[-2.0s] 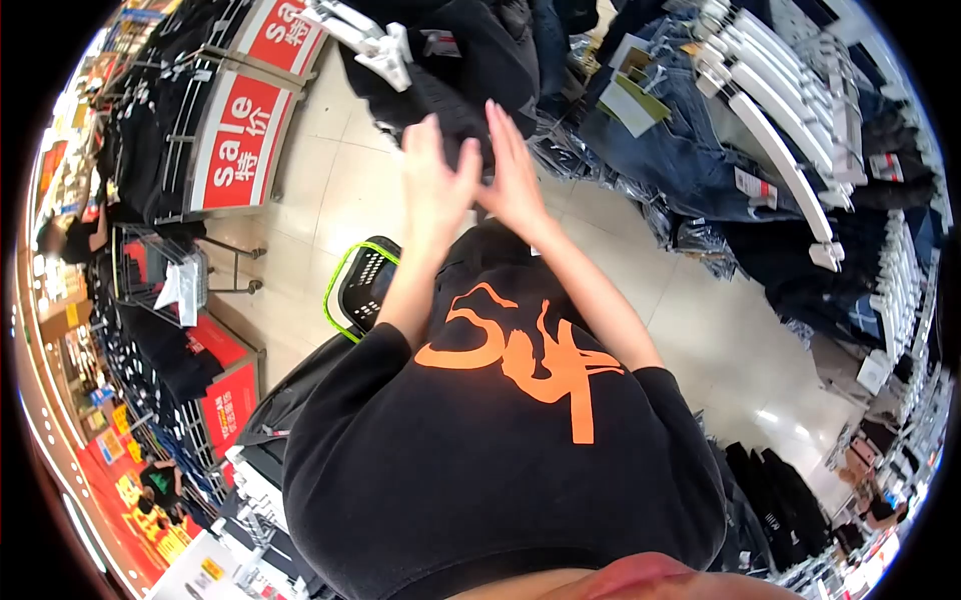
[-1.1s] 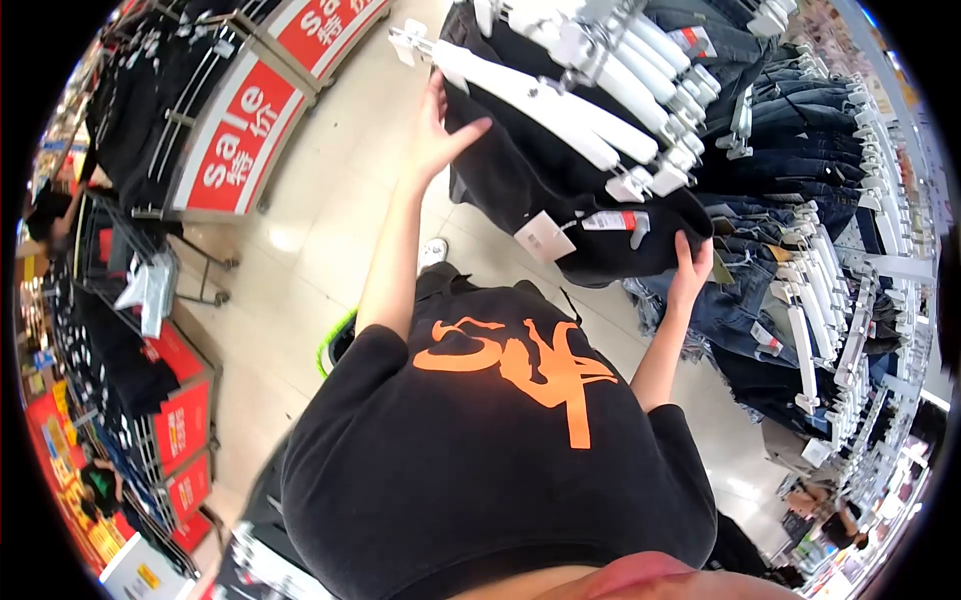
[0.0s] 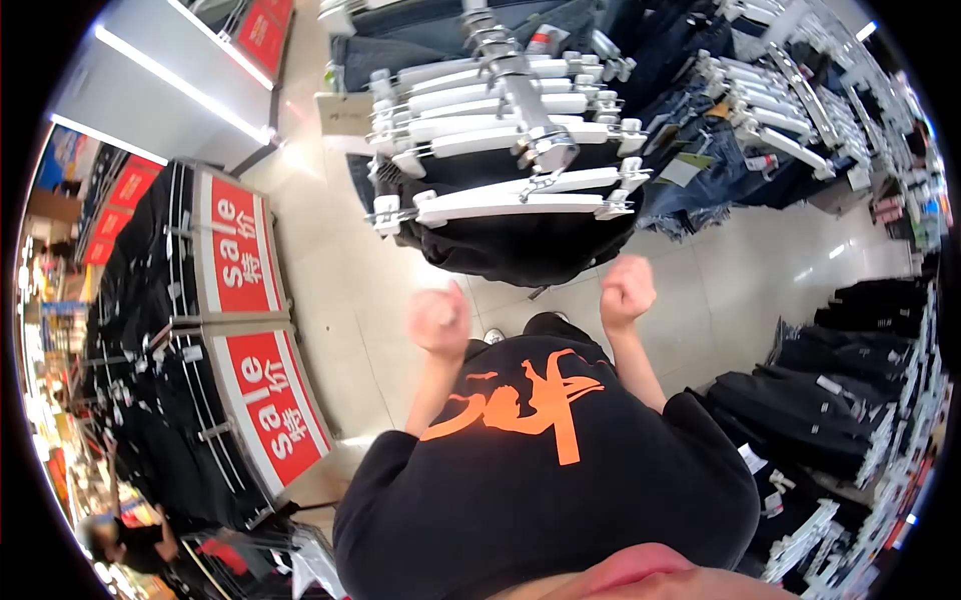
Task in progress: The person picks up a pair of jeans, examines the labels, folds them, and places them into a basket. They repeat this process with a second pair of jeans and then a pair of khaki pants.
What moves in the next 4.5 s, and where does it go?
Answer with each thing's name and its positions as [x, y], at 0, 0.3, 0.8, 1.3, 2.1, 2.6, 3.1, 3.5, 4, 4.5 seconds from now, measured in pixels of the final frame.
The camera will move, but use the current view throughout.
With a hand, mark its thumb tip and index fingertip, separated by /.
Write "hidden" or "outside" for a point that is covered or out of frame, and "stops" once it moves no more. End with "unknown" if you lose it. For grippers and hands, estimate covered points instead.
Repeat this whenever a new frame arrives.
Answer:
white and blue hang tag: hidden hidden hidden [858, 178] [858, 178] [858, 178] [860, 190] [866, 197] [884, 208] [881, 210]
left hand: [456, 289]/[450, 291] [587, 327]/[591, 320] [746, 335]/[748, 337] [804, 294]/[805, 295] [866, 256]/[866, 257] [871, 212]/[871, 208] [866, 182]/[863, 170] [873, 187]/[871, 184] [894, 199]/[891, 195] [894, 204]/[890, 197]
right hand: [615, 272]/[608, 279] [595, 338]/[596, 341] [757, 369]/[756, 367] [793, 328]/[792, 325] [865, 317]/[865, 313] [877, 258]/[876, 254] [879, 211]/[878, 207] [876, 199]/[871, 198] [896, 208]/[892, 210] [895, 211]/[892, 211]

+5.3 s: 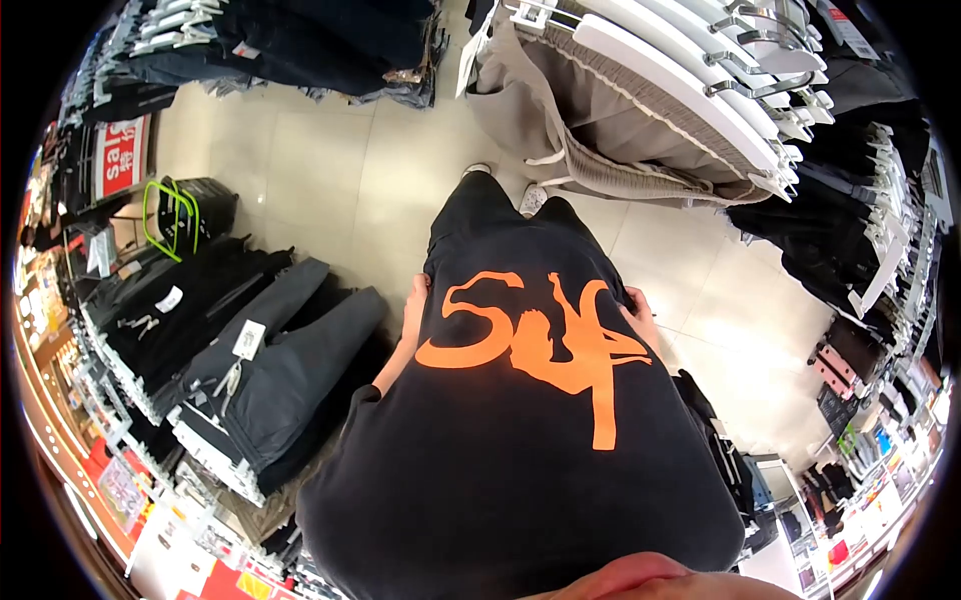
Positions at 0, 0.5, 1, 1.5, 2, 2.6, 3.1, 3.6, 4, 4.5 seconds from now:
white and blue hang tag: [470, 63] [470, 63] [470, 63] [470, 63] [466, 91] [385, 107] [364, 123] [372, 131] [400, 120] [393, 142]
left hand: [437, 291]/[427, 278] [353, 209]/[357, 199] [386, 151]/[379, 145] [390, 84]/[398, 68] [439, 72]/[447, 72] [334, 81]/[368, 84] [312, 108]/[352, 102] [318, 150]/[357, 108] [334, 144]/[335, 125] [340, 190]/[352, 184]
right hand: [616, 303]/[624, 284] [549, 264]/[553, 264] [484, 222]/[492, 225] [508, 233]/[502, 235] [466, 109]/[487, 108] [405, 125]/[398, 120] [383, 144]/[378, 141] [391, 151]/[383, 151] [409, 112]/[434, 86] [450, 93]/[417, 69]

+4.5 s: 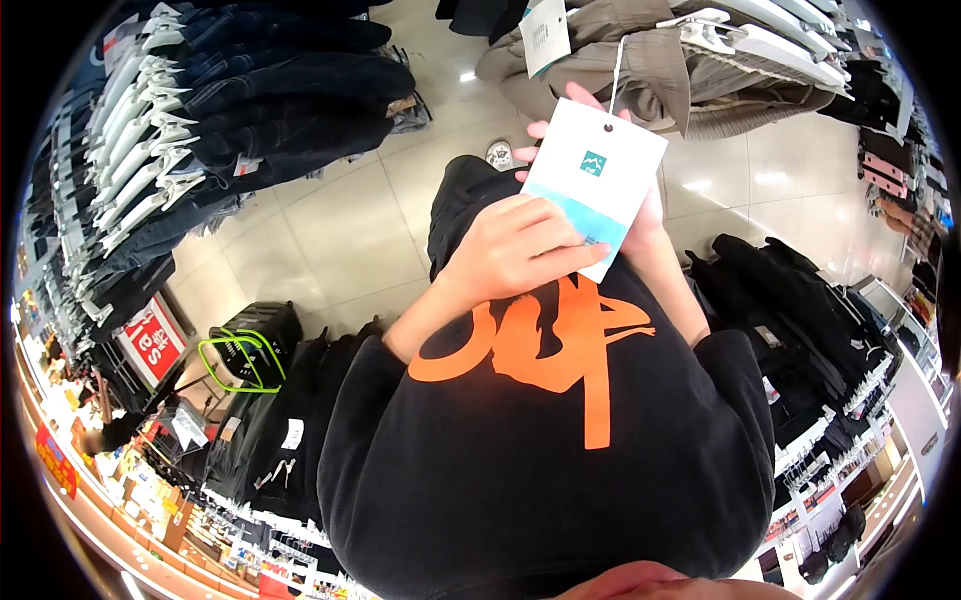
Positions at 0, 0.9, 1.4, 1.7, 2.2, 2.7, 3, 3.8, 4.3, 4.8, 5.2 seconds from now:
khaki drawstring pants: [691, 87] [691, 87] [691, 87] [691, 87] [691, 87] [691, 87] [691, 87] [691, 87] [691, 87] [691, 87] [755, 90]
white and blue hang tag: [592, 183] [556, 155] [545, 168] [551, 163] [573, 176] [588, 189] [601, 198] [646, 232] [670, 217] [674, 139] [654, 113]
left hand: [565, 257]/[597, 249] [536, 244]/[559, 241] [540, 240]/[549, 235] [555, 251]/[543, 226] [549, 170]/[525, 117] [556, 159]/[512, 100] [560, 176]/[521, 122] [591, 170]/[547, 122] [635, 190]/[619, 155] [703, 255]/[717, 247] [677, 167]/[688, 151]
right hand: [636, 114]/[561, 92] [579, 210]/[651, 95] [612, 130]/[603, 113] [620, 135]/[610, 117] [624, 134]/[618, 124] [633, 124]/[625, 125] [646, 124]/[634, 129] [710, 197]/[683, 168] [723, 200]/[712, 149] [729, 157]/[749, 165] [761, 134]/[764, 132]

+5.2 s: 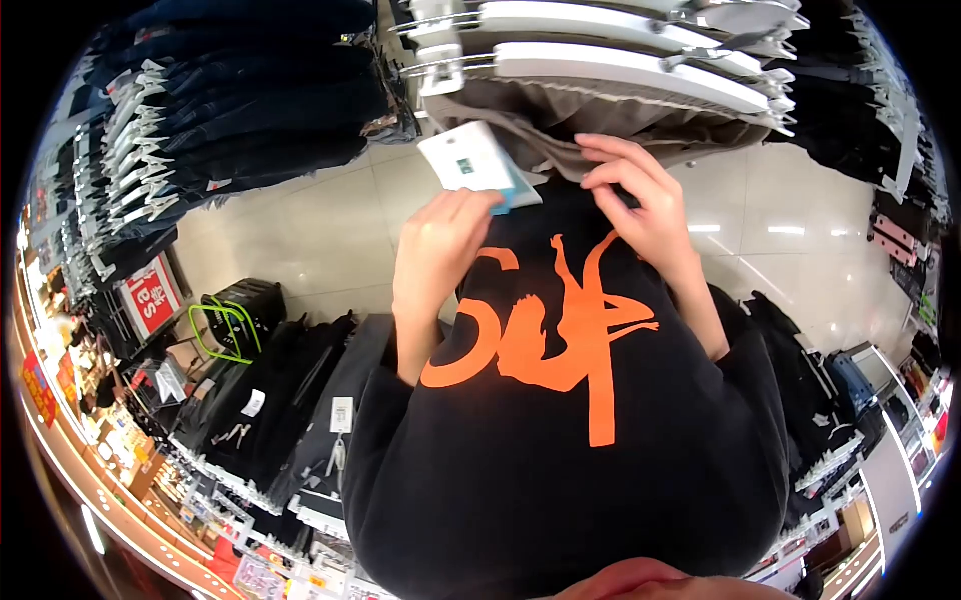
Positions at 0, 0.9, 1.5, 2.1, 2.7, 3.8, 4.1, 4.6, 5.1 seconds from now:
khaki drawstring pants: [601, 127] [627, 140] [655, 165] [670, 170] [579, 134] [580, 156] [549, 145] [545, 168] [548, 174]
left hand: [486, 223]/[493, 207] [551, 138]/[534, 136] [748, 254]/[749, 228] [749, 273]/[748, 264] [502, 84]/[435, 68] [447, 101]/[455, 81] [429, 132]/[434, 119] [390, 177]/[396, 164] [387, 189]/[395, 175]
right hand: [602, 182]/[599, 179] [738, 144]/[742, 140] [783, 191]/[779, 196] [784, 205]/[778, 209] [684, 154]/[706, 117] [441, 123]/[470, 71] [634, 151]/[687, 99] [713, 132]/[737, 104] [710, 133]/[740, 117]

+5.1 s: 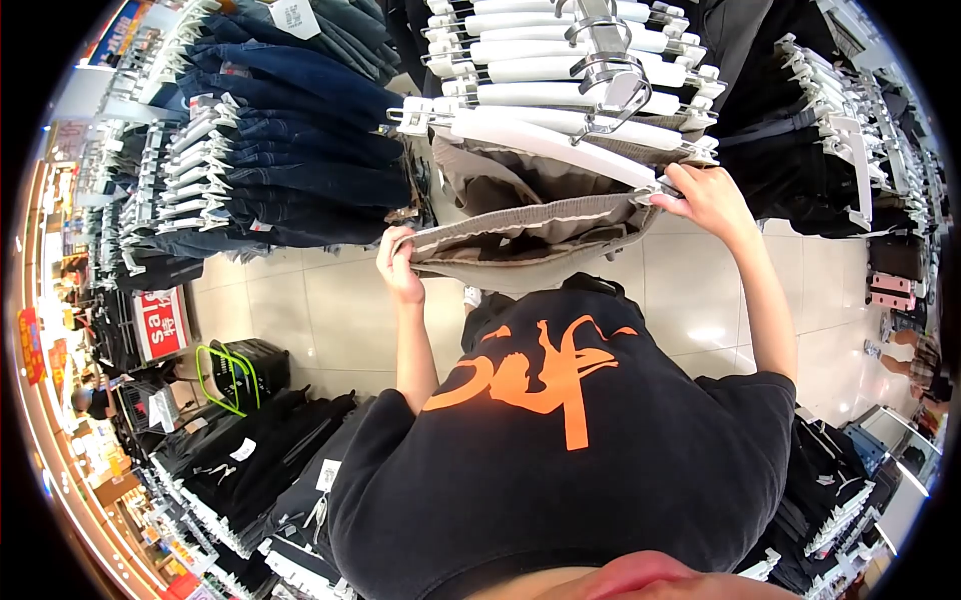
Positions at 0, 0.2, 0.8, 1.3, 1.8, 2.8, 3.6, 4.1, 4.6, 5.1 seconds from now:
khaki drawstring pants: [529, 243] [529, 250] [539, 258] [472, 258] [458, 275] [362, 319] [272, 290] [326, 350] [259, 366] [252, 357]
white and blue hang tag: hidden hidden hidden [427, 238] [427, 247] hidden [235, 313] [291, 359] hidden hidden
left hand: [406, 246]/[413, 236] [400, 246]/[410, 236] [438, 257]/[446, 247] [409, 267]/[412, 255] [337, 297]/[346, 287] [292, 369]/[294, 353] [234, 352]/[235, 330] [287, 406]/[281, 386] [258, 368]/[244, 338] [246, 364]/[231, 343]
right hand: [655, 198]/[679, 180] [657, 213]/[680, 195] [671, 202]/[693, 187] [705, 192]/[748, 186] [541, 230]/[542, 197] [407, 209]/[394, 201] [333, 208]/[322, 196] [426, 313]/[409, 288] [236, 350]/[220, 343] [277, 351]/[244, 339]

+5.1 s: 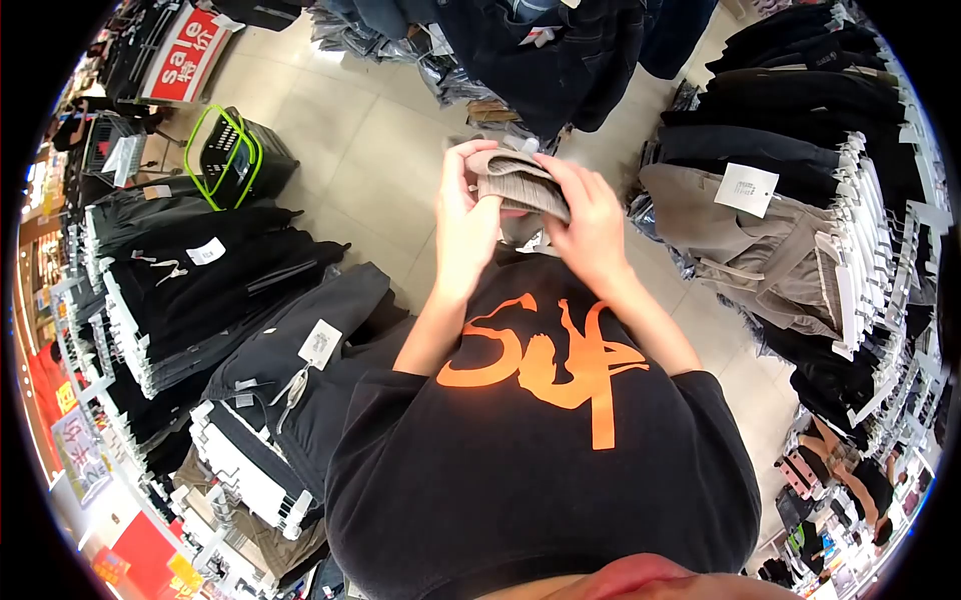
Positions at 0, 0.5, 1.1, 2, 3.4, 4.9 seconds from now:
khaki drawstring pants: [518, 187] [510, 199] [564, 305] [602, 262] [511, 129] [165, 174]
left hand: [493, 188]/[494, 139] [472, 111]/[491, 106] [569, 306]/[584, 277] [568, 236]/[562, 205] [463, 164]/[457, 136] [161, 199]/[167, 197]
right hand: [555, 209]/[542, 160] [554, 191]/[522, 158] [565, 268]/[550, 244] [633, 260]/[613, 251] [561, 130]/[580, 122] [164, 151]/[168, 143]

